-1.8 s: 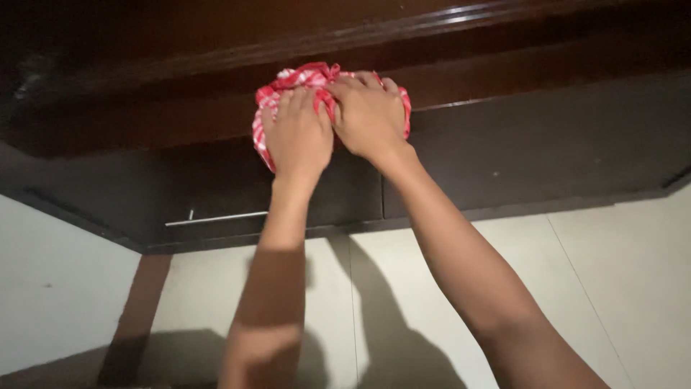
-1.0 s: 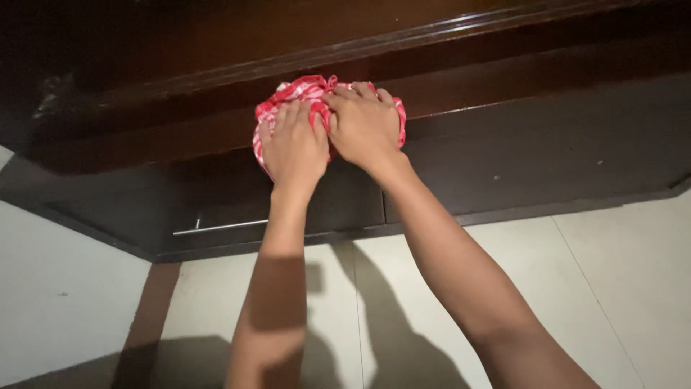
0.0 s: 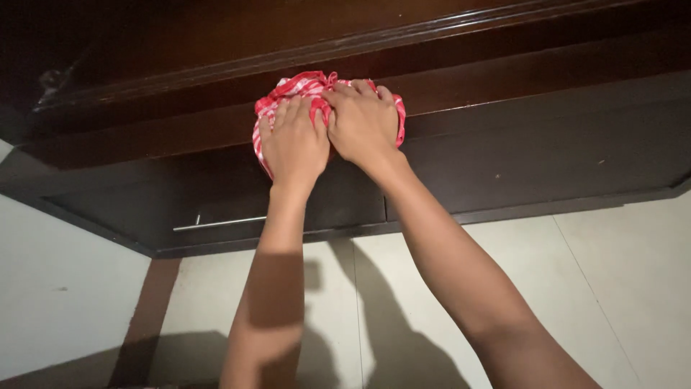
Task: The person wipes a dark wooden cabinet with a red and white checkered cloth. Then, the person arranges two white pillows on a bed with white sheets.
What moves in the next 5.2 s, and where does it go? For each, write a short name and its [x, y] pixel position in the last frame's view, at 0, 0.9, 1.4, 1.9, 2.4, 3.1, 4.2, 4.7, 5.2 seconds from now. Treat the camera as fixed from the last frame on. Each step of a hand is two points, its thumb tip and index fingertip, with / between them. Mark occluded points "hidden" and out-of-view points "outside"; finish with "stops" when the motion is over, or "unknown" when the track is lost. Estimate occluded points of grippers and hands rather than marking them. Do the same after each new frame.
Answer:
left hand: [317, 112]/[305, 99] [320, 115]/[309, 100] [325, 121]/[312, 107] [323, 119]/[312, 102] [328, 130]/[313, 112] [324, 115]/[313, 100] [324, 115]/[313, 101] [324, 128]/[311, 111] [321, 120]/[310, 106]
right hand: [328, 110]/[326, 93] [333, 111]/[329, 94] [333, 115]/[328, 104] [334, 113]/[328, 96] [336, 117]/[329, 108] [333, 112]/[330, 101] [334, 113]/[328, 95] [335, 122]/[323, 103] [335, 116]/[330, 98]

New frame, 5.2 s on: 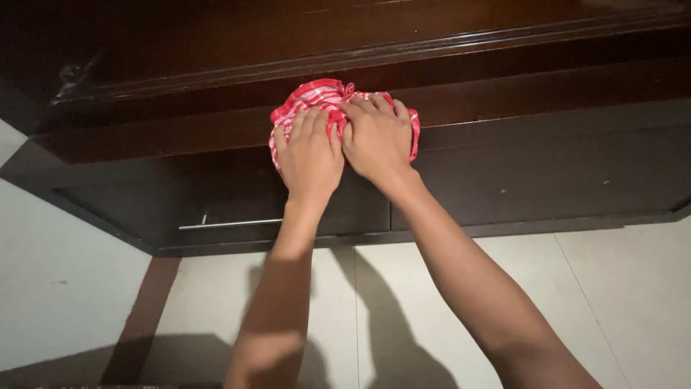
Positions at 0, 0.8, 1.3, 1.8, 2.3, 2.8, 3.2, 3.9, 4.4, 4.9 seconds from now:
left hand: [334, 126]/[324, 112] [338, 125]/[326, 108] [344, 129]/[333, 117] [343, 130]/[330, 114] [343, 130]/[332, 112] [334, 128]/[324, 110] [332, 125]/[324, 108] [337, 130]/[326, 112] [334, 109]/[326, 97] [331, 128]/[323, 115]

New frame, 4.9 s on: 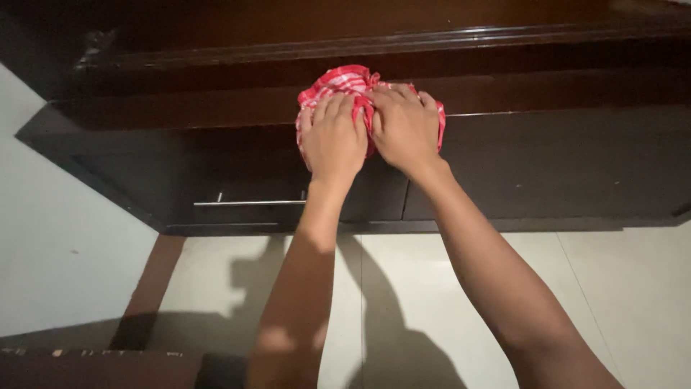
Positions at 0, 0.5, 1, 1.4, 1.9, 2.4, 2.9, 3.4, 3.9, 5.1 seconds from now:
red and white checkered cloth: [366, 109] [371, 106] [429, 101] [406, 104] [375, 112] [366, 108] [368, 107] [367, 115] [360, 108] [357, 110]
left hand: [358, 113]/[350, 99] [363, 104]/[352, 90] [424, 102]/[413, 87] [402, 112]/[392, 92] [366, 121]/[358, 105] [357, 112]/[349, 99] [359, 110]/[351, 95] [360, 122]/[352, 105] [353, 110]/[345, 94] [349, 108]/[339, 96]
right hand: [376, 111]/[369, 94] [380, 103]/[376, 84] [442, 96]/[436, 81] [416, 102]/[411, 85] [380, 112]/[373, 102] [370, 111]/[366, 98] [374, 107]/[368, 92] [371, 116]/[367, 104] [367, 105]/[362, 92] [366, 108]/[361, 93]

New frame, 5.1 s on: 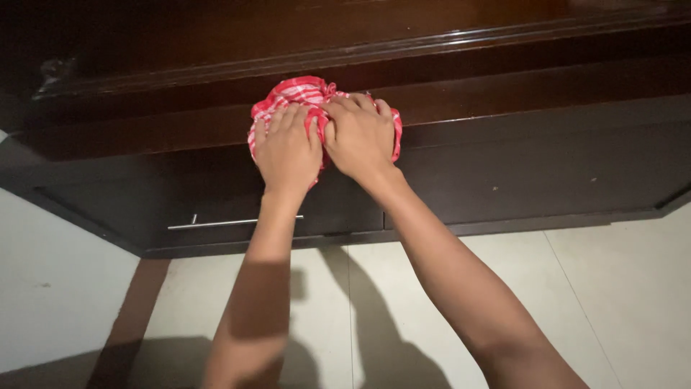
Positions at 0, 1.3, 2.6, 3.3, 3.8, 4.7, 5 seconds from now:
red and white checkered cloth: [322, 122] [331, 126] [332, 126] [357, 122] [378, 117] [358, 127] [346, 121]
left hand: [313, 121]/[303, 109] [324, 134]/[314, 115] [322, 123]/[310, 110] [351, 130]/[341, 108] [375, 123]/[366, 103] [352, 143]/[342, 112] [340, 127]/[331, 105]
right hand: [329, 121]/[324, 106] [336, 122]/[333, 112] [344, 125]/[338, 106] [366, 117]/[361, 102] [388, 112]/[381, 96] [366, 129]/[357, 103] [352, 116]/[347, 98]

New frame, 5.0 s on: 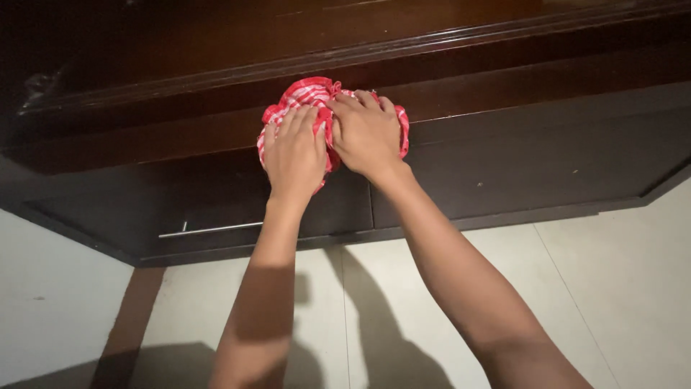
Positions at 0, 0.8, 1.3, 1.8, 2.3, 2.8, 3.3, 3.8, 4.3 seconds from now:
left hand: [324, 130]/[315, 109] [319, 123]/[310, 108] [318, 125]/[308, 109] [322, 136]/[311, 116] [322, 121]/[313, 107] [322, 124]/[312, 110] [310, 122]/[308, 110] [320, 120]/[309, 102] [336, 151]/[313, 105]
right hand: [335, 120]/[330, 102] [335, 116]/[331, 103] [332, 120]/[326, 106] [333, 130]/[330, 115] [337, 118]/[331, 102] [335, 124]/[328, 105] [323, 125]/[329, 100] [328, 143]/[327, 106] [332, 123]/[331, 105]

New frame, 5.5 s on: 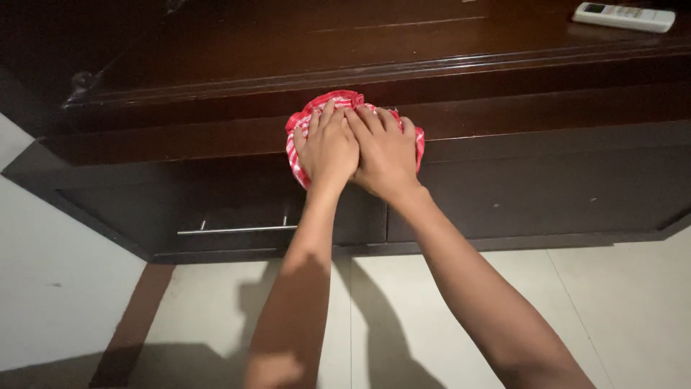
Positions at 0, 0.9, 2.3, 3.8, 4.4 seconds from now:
red and white checkered cloth: [352, 135] [350, 122] [350, 122] [341, 125] [350, 126]
right hand: [345, 163]/[348, 112] [364, 148]/[369, 110] [359, 122]/[358, 106] [349, 130]/[349, 113] [357, 132]/[360, 116]

